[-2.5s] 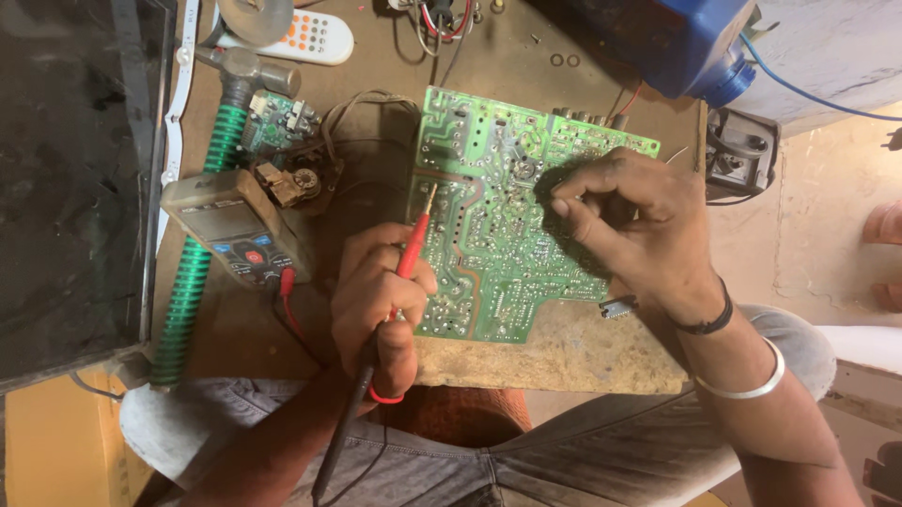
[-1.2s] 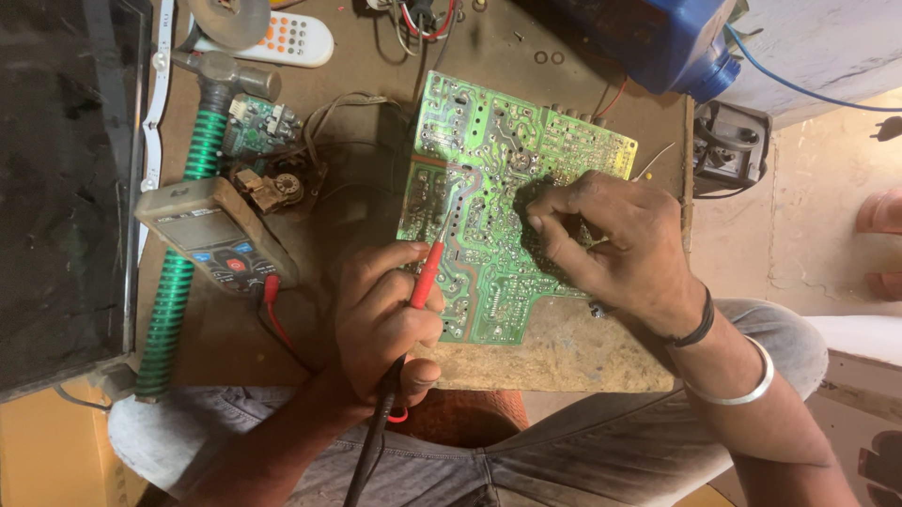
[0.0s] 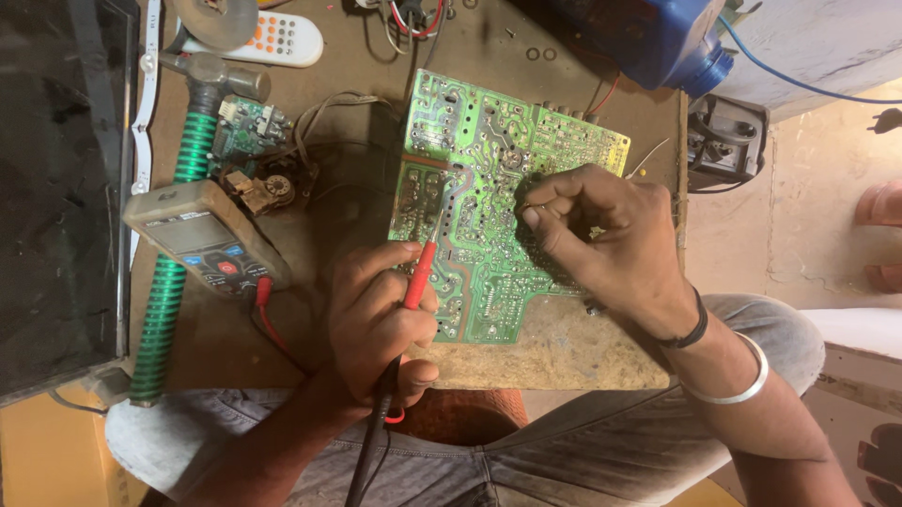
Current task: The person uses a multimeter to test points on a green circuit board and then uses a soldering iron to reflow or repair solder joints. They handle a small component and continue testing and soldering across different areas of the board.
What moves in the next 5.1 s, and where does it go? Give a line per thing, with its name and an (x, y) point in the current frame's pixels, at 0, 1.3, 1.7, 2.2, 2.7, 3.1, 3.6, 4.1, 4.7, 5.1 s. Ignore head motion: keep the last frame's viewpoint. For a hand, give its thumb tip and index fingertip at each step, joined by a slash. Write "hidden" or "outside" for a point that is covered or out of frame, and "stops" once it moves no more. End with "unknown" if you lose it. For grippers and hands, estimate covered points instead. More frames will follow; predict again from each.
black multimeter probe: (379, 415) (373, 422) (374, 425) (376, 421) (389, 403) (393, 403) (389, 413) (390, 411) stops
left hand: (432, 372)/(420, 331) (427, 370)/(417, 331) (432, 373)/(420, 331) (434, 372)/(421, 329) (445, 358)/(424, 327) stops
right hand: (528, 217)/(536, 208) (521, 232)/(533, 227) (522, 233)/(531, 228) (520, 238)/(533, 232) (551, 208)/(559, 186) (535, 215)/(538, 205) (505, 236)/(516, 228) (507, 241)/(520, 236) (499, 273)/(509, 268) (558, 219)/(570, 205)

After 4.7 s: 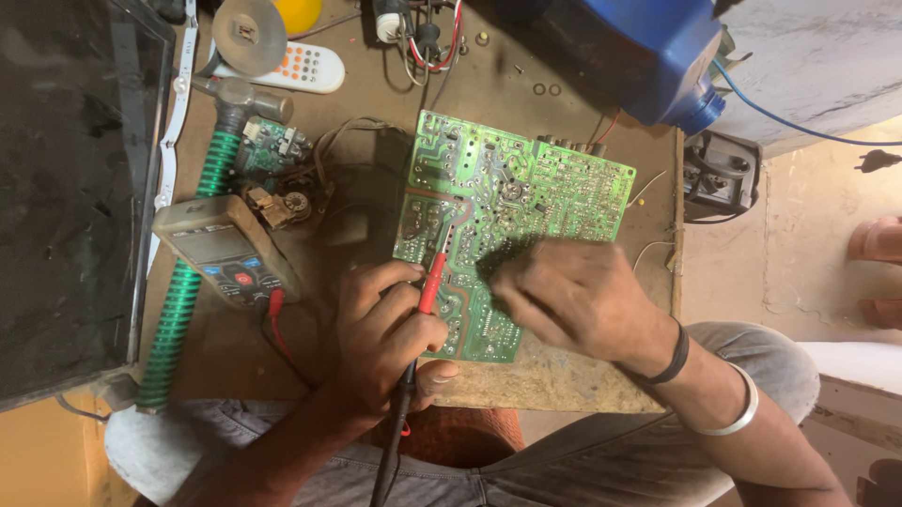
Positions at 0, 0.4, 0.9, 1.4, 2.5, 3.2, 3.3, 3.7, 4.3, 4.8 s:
black multimeter probe: (397, 420) (400, 416) (402, 417) (403, 416) (407, 423) (417, 418) (423, 420) (415, 419) (413, 424) (409, 430)
small shiny metal blade: hidden (553, 235) (550, 238) (578, 232) (514, 239) hidden hidden hidden hidden hidden
left hand: (456, 370)/(431, 339) (455, 367)/(434, 339) (460, 368)/(435, 338) (461, 364)/(436, 337) (464, 370)/(441, 331) (472, 356)/(442, 323) (478, 355)/(442, 323) (471, 357)/(441, 325) (469, 362)/(439, 328) (472, 369)/(437, 336)
right hand: (504, 290)/(514, 286) (563, 240)/(574, 226) (556, 266)/(562, 229) (593, 233)/(589, 231) (536, 250)/(533, 242) (563, 229)/(573, 227) (569, 236)/(582, 233) (540, 244)/(545, 242) (529, 273)/(542, 268) (534, 262)/(548, 259)

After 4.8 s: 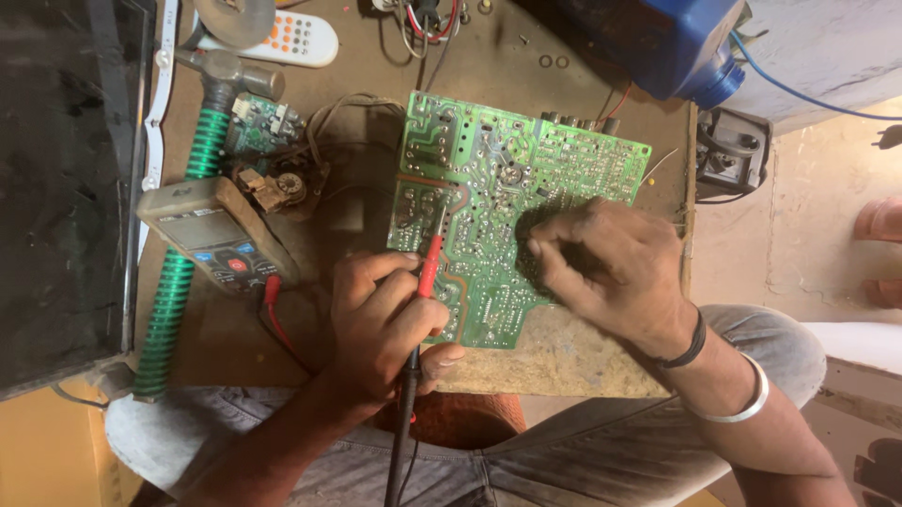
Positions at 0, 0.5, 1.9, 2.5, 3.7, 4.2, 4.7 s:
red multimeter probe: (427, 277) (426, 278) (403, 350) (427, 346) (418, 325) (424, 370) (427, 357)
black multimeter probe: (404, 415) (399, 415) (367, 458) (364, 480) (346, 452) (301, 484) (345, 482)
large green circuit board: (507, 221) (502, 225) (479, 258) (516, 272) (513, 256) stops
left hand: (469, 353)/(434, 320) (462, 350)/(433, 320) (423, 436)/(406, 360) (403, 467)/(416, 382) (381, 425)/(417, 370) (368, 436)/(410, 290) (423, 452)/(396, 295)
right hand: (535, 244)/(549, 241) (546, 250)/(559, 250) (522, 254)/(532, 247) (568, 369)/(560, 365) (561, 362)/(557, 360) (441, 423)/(419, 383) (401, 406)/(389, 388)

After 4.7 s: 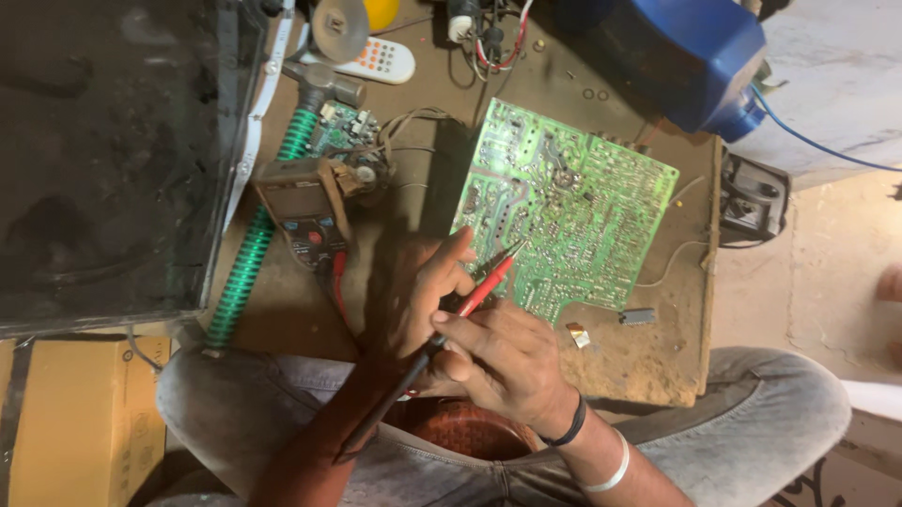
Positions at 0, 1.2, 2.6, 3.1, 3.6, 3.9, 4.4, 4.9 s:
red multimeter probe: (479, 292) (505, 276) (521, 305) (520, 332) (523, 380) (519, 383) (529, 383) (525, 376)
black multimeter probe: (399, 387) (445, 341) (467, 392) (392, 363) (404, 387) (399, 407) (409, 409) (402, 388)
left hand: (474, 367)/(458, 232) (471, 344)/(484, 298) (528, 424)/(475, 349) (397, 362)/(439, 321) (395, 379)/(468, 392) (391, 413)/(489, 346) (440, 483)/(460, 380) (458, 403)/(446, 374)
right hand: (446, 344)/(441, 317) (466, 342)/(481, 311) (468, 341)/(504, 312) (475, 374)/(494, 341) (473, 411)/(494, 393) (469, 406)/(488, 389) (477, 396)/(502, 395) (470, 389)/(493, 379)

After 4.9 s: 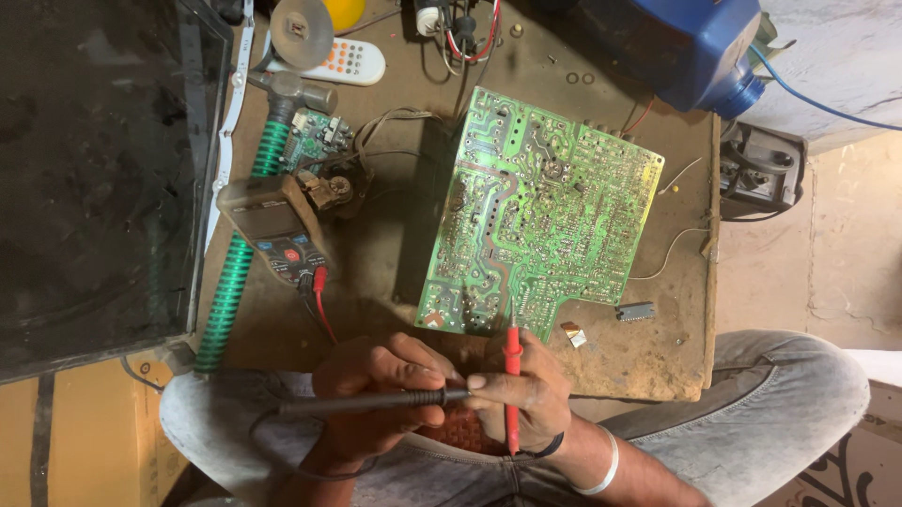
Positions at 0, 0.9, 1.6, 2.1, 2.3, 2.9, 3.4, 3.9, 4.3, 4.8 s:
red multimeter probe: (513, 376) (485, 356) (478, 356) (471, 354) (468, 347) (466, 352) (513, 339) (560, 306) (565, 295) (578, 292)
black multimeter probe: (381, 401) (372, 356) (326, 199) (349, 154) (340, 155) (353, 169) (361, 170) (363, 175) stops
left hand: (440, 413)/(427, 382) (434, 359)/(406, 364) (368, 210)/(368, 187) (391, 160)/(406, 151) (389, 162)/(401, 149) (410, 168)/(410, 152) (422, 170)/(417, 156) (427, 172)/(421, 157) stops
right hand: (458, 393)/(479, 383) (456, 359)/(461, 347) (455, 379)/(450, 349) (441, 372)/(443, 349) (435, 369)/(440, 346) (432, 370)/(439, 350) (531, 401)/(517, 304) (545, 300)/(550, 267) (552, 296)/(549, 270) (564, 287)/(555, 270)

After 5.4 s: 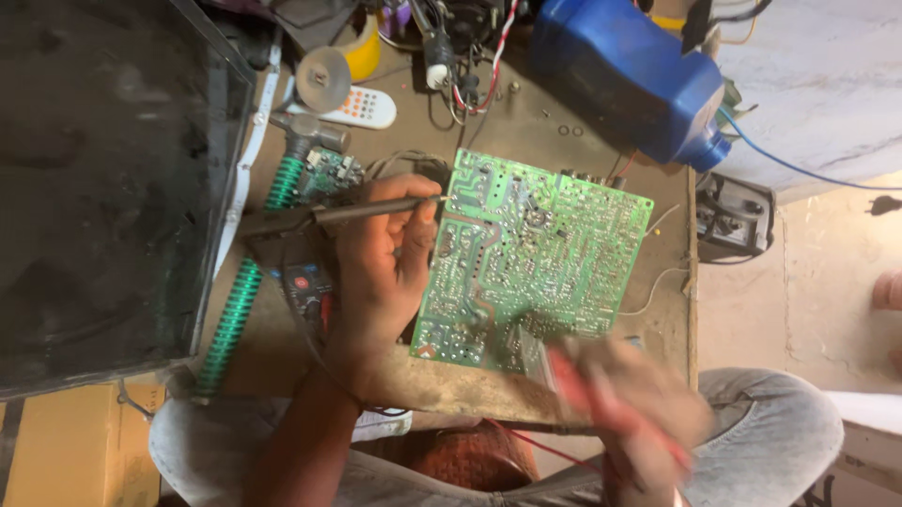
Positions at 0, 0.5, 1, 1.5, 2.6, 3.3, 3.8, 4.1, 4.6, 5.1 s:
red multimeter probe: (599, 401) (557, 314) (564, 314) (568, 318) (562, 313) (562, 313) (563, 314) (565, 312) (558, 311) (558, 316)
right hand: (573, 360)/(574, 328) (552, 324)/(565, 305) (562, 319)/(570, 308) (563, 320)/(573, 313) (560, 318)/(567, 312) (558, 317)/(567, 313) (558, 320)/(568, 314) (560, 320)/(571, 309) (554, 318)/(564, 307) (554, 322)/(562, 312)

